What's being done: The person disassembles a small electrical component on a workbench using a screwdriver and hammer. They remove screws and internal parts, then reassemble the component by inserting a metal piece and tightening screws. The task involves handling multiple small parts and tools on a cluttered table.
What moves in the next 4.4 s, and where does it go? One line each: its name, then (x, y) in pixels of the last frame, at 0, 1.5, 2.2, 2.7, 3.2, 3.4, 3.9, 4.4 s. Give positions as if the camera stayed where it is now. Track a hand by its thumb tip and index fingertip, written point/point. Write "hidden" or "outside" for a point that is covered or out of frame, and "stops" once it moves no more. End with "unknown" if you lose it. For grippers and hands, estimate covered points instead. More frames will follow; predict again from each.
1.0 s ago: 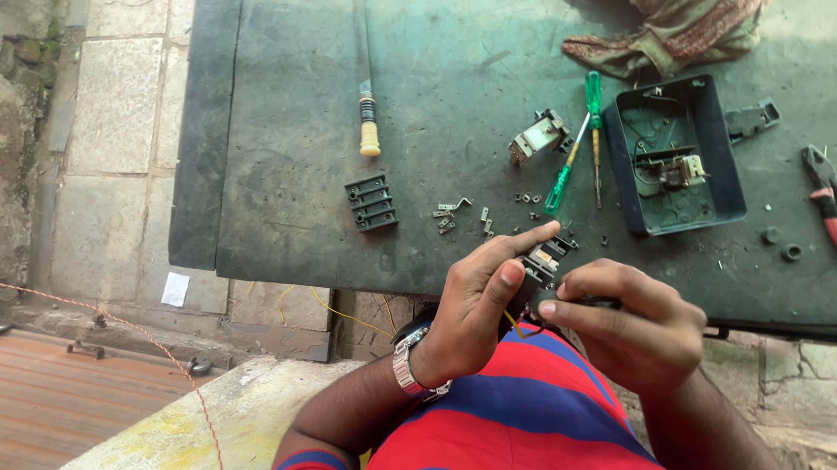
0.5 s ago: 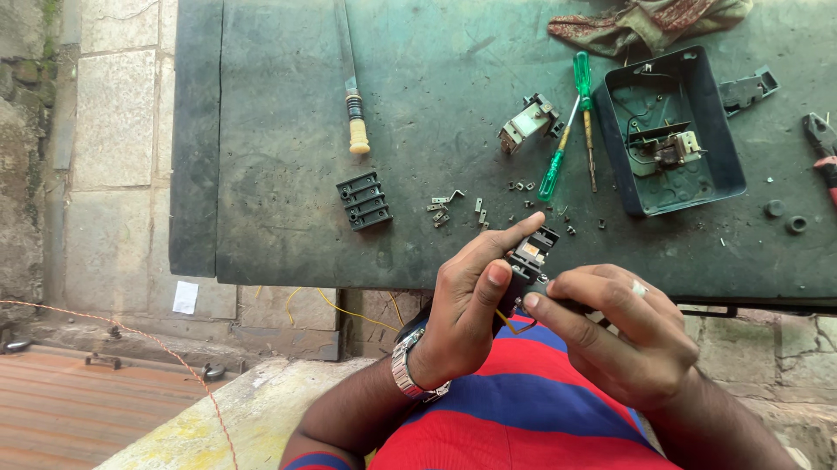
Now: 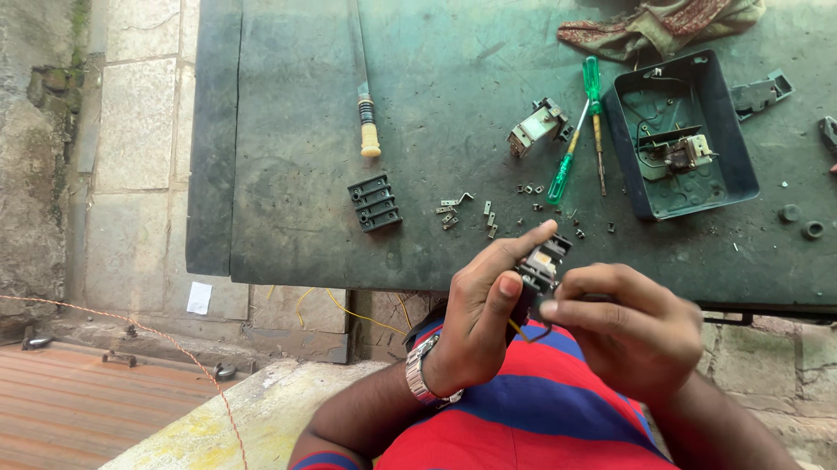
black switch contact block: (540, 269) (432, 165) (424, 112) (431, 117) stops
small dark cover plate: (544, 303) (629, 263) (533, 252) (533, 253) (533, 253) (533, 253) hidden hidden
small metal terminal pieces: (490, 219) (490, 219) (490, 219) (486, 221) (483, 217) (490, 220) (520, 242) (526, 250)
left hand: (509, 280)/(542, 228) (425, 142)/(430, 148) (420, 123)/(398, 104) (489, 241)/(487, 215) (476, 216)/(479, 214) (475, 220)/(482, 217) (509, 257)/(513, 233) (524, 271)/(516, 234)
right hand: (551, 305)/(549, 300) (638, 253)/(643, 239) (541, 250)/(543, 226) (566, 241)/(566, 231) (566, 244)/(566, 235) (554, 242)/(551, 232) (534, 248)/(529, 241) (538, 265)/(541, 254)

